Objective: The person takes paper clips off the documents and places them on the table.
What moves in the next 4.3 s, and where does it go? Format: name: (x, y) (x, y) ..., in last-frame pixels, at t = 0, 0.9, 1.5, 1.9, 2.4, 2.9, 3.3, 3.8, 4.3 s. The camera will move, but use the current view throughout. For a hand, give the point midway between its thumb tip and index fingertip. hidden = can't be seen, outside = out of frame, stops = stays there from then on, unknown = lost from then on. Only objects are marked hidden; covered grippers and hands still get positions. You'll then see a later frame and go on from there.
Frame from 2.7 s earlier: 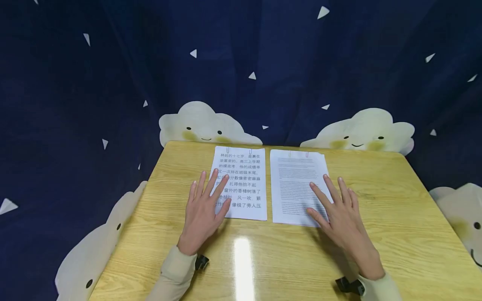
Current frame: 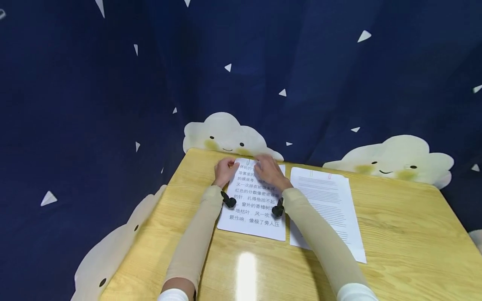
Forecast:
right hand: (257, 162) (251, 158) (248, 156) (249, 155) stops

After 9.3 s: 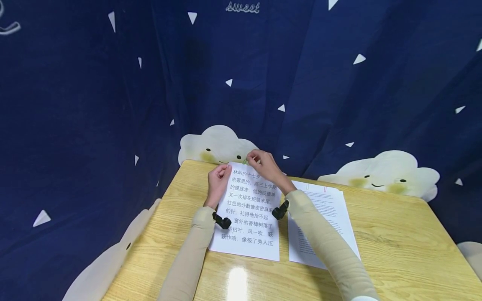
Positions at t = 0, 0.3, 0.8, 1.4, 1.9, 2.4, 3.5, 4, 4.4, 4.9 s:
green paper clip: (246, 162) (248, 161) (252, 160) (257, 159) (265, 162) (267, 163) (274, 164) (276, 165) (279, 165) (281, 167)
right hand: (249, 159) (250, 159) (255, 159) (260, 159) (267, 161) (270, 161) (278, 163) (280, 163) (283, 164) (286, 165)

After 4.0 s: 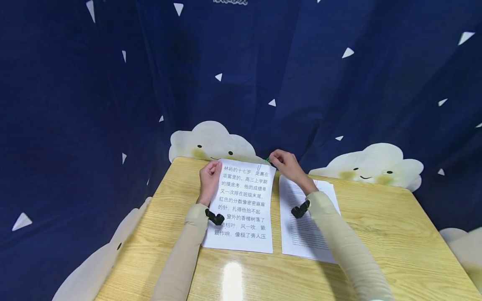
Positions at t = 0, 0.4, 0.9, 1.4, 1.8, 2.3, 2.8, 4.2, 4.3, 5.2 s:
green paper clip: (268, 160) (271, 160) (273, 161) (277, 163) (278, 164) (281, 165) (285, 165) (296, 167) (297, 167) (301, 168)
right hand: (272, 158) (275, 159) (277, 160) (282, 162) (283, 163) (286, 163) (289, 163) (300, 165) (301, 165) (306, 166)

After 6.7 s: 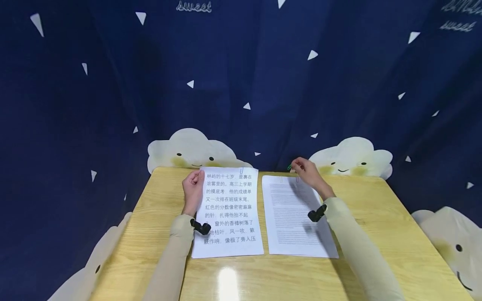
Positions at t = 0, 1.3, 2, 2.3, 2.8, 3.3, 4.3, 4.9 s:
green paper clip: (290, 167) (298, 169) (303, 170) (304, 171) (309, 177) (312, 179) (323, 181) (324, 182)
right hand: (295, 165) (301, 166) (305, 168) (307, 169) (311, 171) (314, 173) (324, 176) (327, 179)

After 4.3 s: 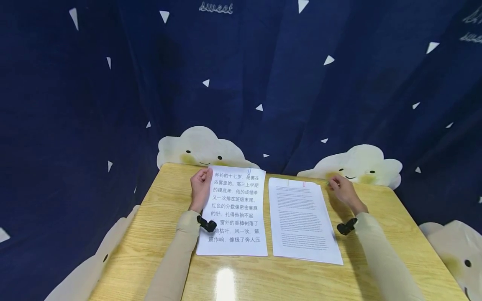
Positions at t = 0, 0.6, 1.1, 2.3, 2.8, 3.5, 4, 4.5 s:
right hand: (331, 181) (333, 185) (333, 185) (333, 187) (331, 185) (311, 178) (295, 173) (277, 168)

